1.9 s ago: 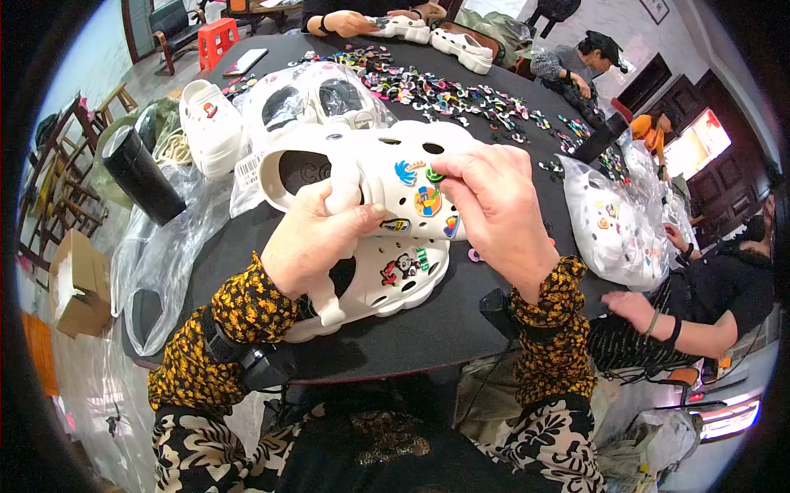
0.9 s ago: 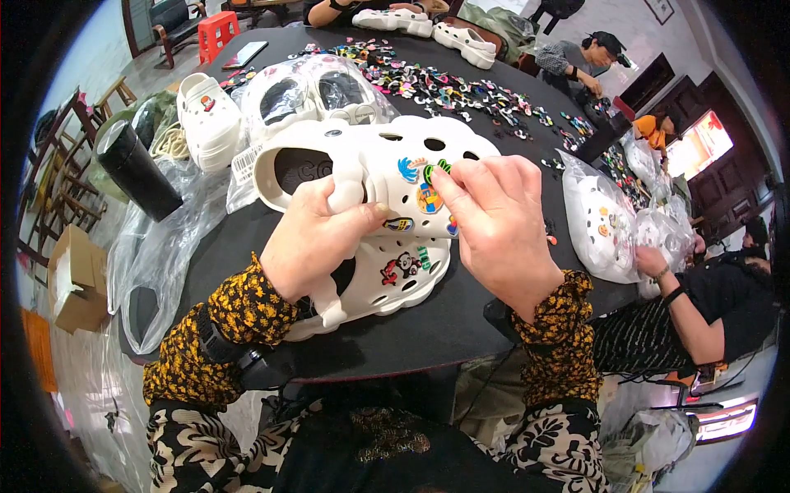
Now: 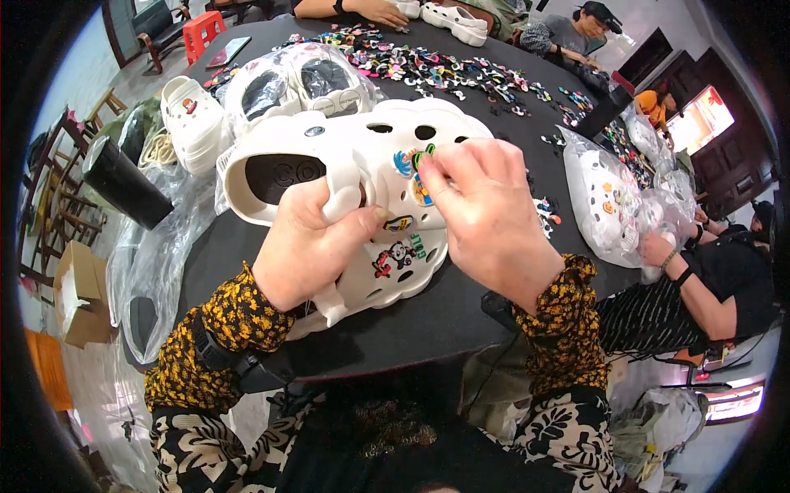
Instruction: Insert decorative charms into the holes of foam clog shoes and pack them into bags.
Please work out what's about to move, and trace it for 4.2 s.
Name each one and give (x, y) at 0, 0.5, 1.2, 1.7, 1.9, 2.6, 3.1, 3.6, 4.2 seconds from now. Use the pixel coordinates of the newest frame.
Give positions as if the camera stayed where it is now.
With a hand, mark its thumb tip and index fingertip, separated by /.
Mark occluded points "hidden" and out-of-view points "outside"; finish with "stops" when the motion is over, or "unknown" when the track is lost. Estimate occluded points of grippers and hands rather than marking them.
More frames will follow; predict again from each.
white clog with pink lips and palm tree charms: (358, 166) (351, 160) (372, 159) (392, 161) (382, 162) stops
green and black charm: (422, 158) (424, 146) (509, 131) hidden hidden hidden hidden hidden hidden
small green charm: hidden hidden hidden hidden hidden hidden hidden (536, 228) (525, 245)
left hand: (385, 219)/(389, 206) (376, 200)/(380, 181) (364, 202)/(369, 188) (344, 201)/(343, 183) (334, 198)/(330, 175) stops
right hand: (450, 200)/(429, 165) (440, 162)/(435, 142) (523, 136)/(522, 129) (552, 189)/(547, 180) (542, 208)/(534, 205) (539, 241)/(536, 231) (524, 246)/(527, 236) (541, 228)/(535, 221) (530, 243)/(524, 237)

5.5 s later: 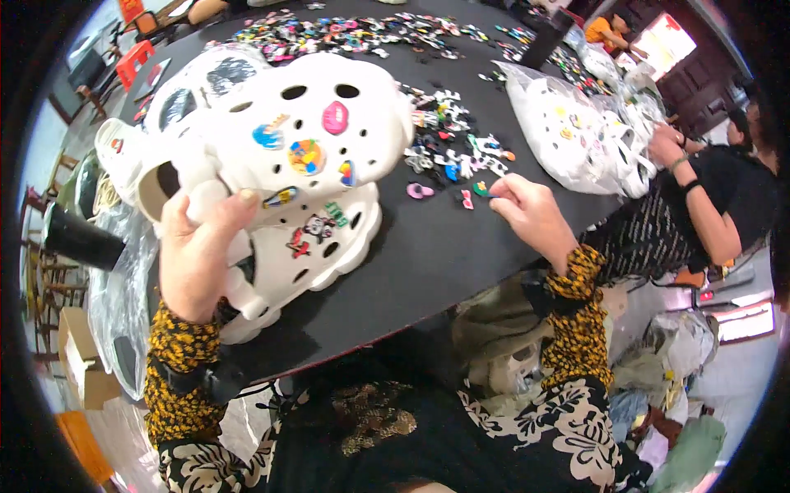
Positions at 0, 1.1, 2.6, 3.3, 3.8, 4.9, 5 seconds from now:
white clog with pink lips and palm tree charms: (274, 138) (245, 148) (239, 150) (238, 152) (251, 146) (205, 193) (201, 195)
white clog with panda and golf charms: (302, 253) (302, 253) (302, 253) (302, 253) (302, 253) (287, 245) (285, 244)
blue charm: hidden (288, 163) (296, 167) (289, 163) (278, 156) (213, 184) (204, 186)
left hand: (244, 199)/(246, 183) (260, 182)/(267, 161) (267, 193)/(277, 175) (267, 189)/(278, 169) (247, 182)/(257, 159) (227, 284)/(215, 234) (216, 274)/(204, 232)
right hand: (496, 201)/(497, 192) (319, 182)/(290, 159) (323, 208)/(304, 164) (324, 201)/(296, 165) (380, 234)/(354, 222) (377, 247)/(372, 234) (362, 253)/(366, 243)

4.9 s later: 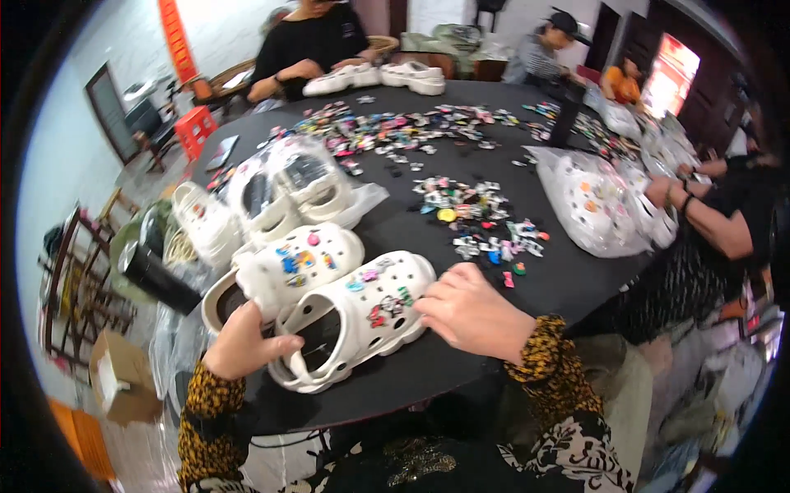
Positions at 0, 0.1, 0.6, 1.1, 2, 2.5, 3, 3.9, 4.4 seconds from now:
white clog with pink lips and palm tree charms: (284, 271) (279, 272) (282, 266) (334, 270) (332, 277) (396, 193) (467, 191) (500, 183) (500, 183)
white clog with panda and golf charms: (354, 318) (351, 317) (350, 316) (394, 333) (398, 333) (504, 215) (531, 161) (555, 173) (555, 173)
blue charm: (290, 264) (283, 265) (276, 263) (325, 265) (323, 275) hidden hidden hidden hidden
left hand: (300, 344)/(290, 304) (291, 336)/(280, 302) (286, 306)/(282, 295) (328, 314)/(325, 302) (334, 328)/(325, 319) (439, 208)/(427, 201) (480, 157)/(480, 155) (478, 141)/(477, 159) (319, 196)/(302, 180)
right hand: (427, 321)/(423, 311) (415, 326)/(418, 318) (433, 341)/(435, 331) (480, 338)/(477, 322) (516, 346)/(513, 334) (565, 319)/(562, 306) (581, 326)/(579, 315) (568, 322)/(566, 306) (539, 336)/(526, 313)

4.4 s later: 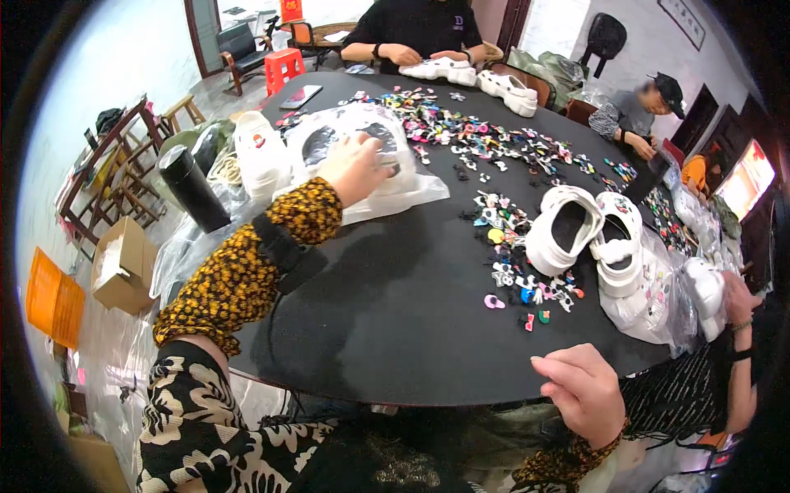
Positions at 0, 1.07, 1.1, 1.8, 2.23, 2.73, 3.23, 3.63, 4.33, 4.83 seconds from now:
clear plastic bag with barcode label: (358, 160) (335, 183) (339, 182) (374, 187) (385, 188) (398, 193) (398, 205) (393, 220) (393, 217) (358, 207)
pair of white clogs with pink star and heart charms: (348, 145) (340, 167) (342, 167) (366, 174) (378, 174) (386, 179) (388, 190) (383, 200) (384, 204) (357, 196)
left hand: (387, 170)/(376, 149) (372, 256)/(370, 269) (381, 266)/(379, 279) (388, 295)/(389, 314) (379, 301)/(374, 315) (371, 299)/(363, 312) (341, 319)/(331, 327) (321, 328)/(318, 337) (346, 312)/(332, 267) (350, 278)/(347, 272)
right hand: (541, 389)/(540, 362) (396, 277)/(388, 276) (393, 277)/(386, 280) (395, 289)/(395, 306) (415, 257)/(417, 284) (446, 232)/(441, 251) (480, 219)/(472, 235) (499, 213)/(491, 227) (502, 211)/(493, 226) (512, 211)/(504, 223)

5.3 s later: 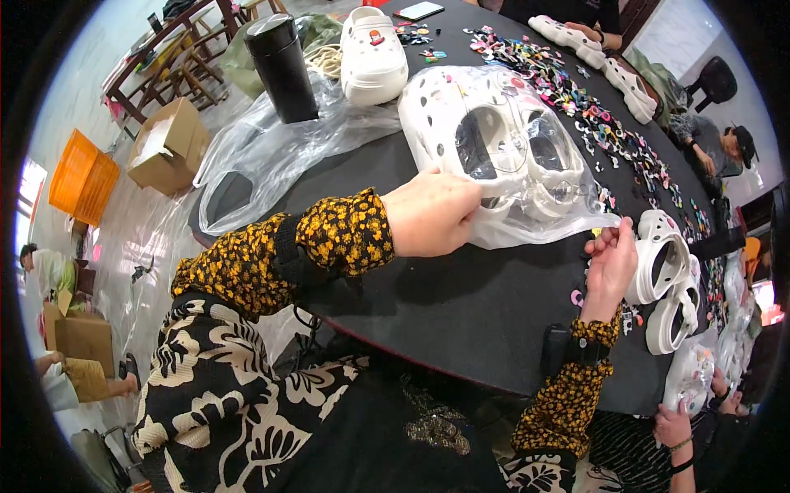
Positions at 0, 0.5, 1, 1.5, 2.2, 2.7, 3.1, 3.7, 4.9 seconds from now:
clear plastic bag with barcode label: (504, 157) (500, 158) (497, 149) (496, 142) (473, 131) (477, 133) (477, 148) (494, 245) (490, 281)
pair of white clogs with pink star and heart charms: (494, 142) (493, 143) (489, 135) (487, 133) (483, 133) (483, 133) (485, 140) (499, 236) (507, 292)
left hand: (461, 219)/(463, 212) (462, 221)/(468, 217) (485, 183)/(480, 175) (496, 160)/(488, 151) (523, 203)/(511, 195) (521, 230)/(519, 210) (517, 204)/(517, 188) (450, 129)/(443, 117) (452, 139)/(453, 153)
right hand: (628, 217)/(615, 228) (630, 219)/(615, 230) (624, 218)/(610, 226) (649, 231)/(625, 238) (525, 174)/(546, 154) (513, 173)/(538, 170) (517, 186)/(530, 190) (536, 295)/(548, 275) (541, 369)/(559, 365)

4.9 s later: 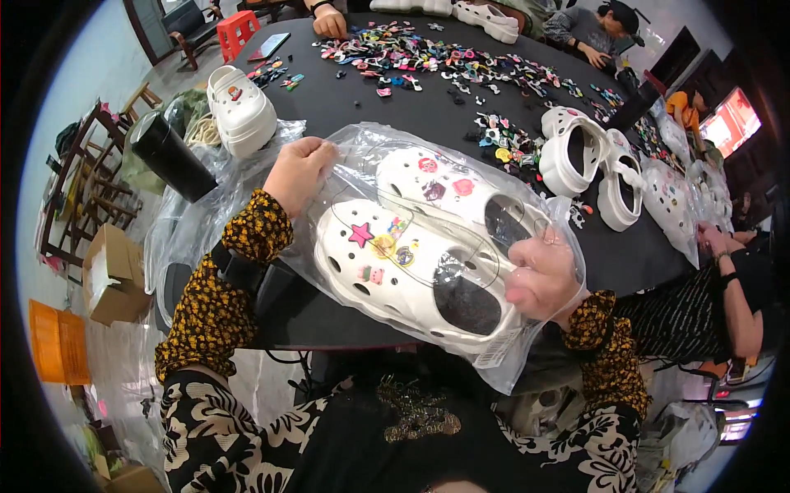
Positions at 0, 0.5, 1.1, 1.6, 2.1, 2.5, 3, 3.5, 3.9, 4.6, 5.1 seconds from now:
clear plastic bag with barcode label: (426, 246) (425, 243) (390, 222) (372, 203) (362, 185) (350, 135) (376, 121) stops
pair of white clogs with pink star and heart charms: (434, 246) (449, 252) (530, 284) (595, 275) (565, 218) (476, 218) (445, 221) (435, 204) (439, 194) (423, 210) (395, 210)
left hand: (331, 146)/(338, 156) (325, 123)/(326, 135) (273, 116)/(281, 120) (263, 114)/(260, 109) (408, 296)/(425, 246) (362, 209)/(365, 190) (376, 227)/(366, 172) (334, 172)/(333, 140) (425, 256)/(438, 227) (432, 318)/(418, 299) (368, 284)/(324, 274)
right hand: (503, 295)/(520, 284) (532, 297)/(546, 296) (602, 333)/(607, 335) (683, 294)/(660, 306) (651, 265)/(650, 254) (551, 220)/(545, 231) (399, 277)/(421, 261) (354, 299)/(357, 266) (396, 333)/(382, 291) (573, 207)/(567, 198) (512, 231)/(509, 202)

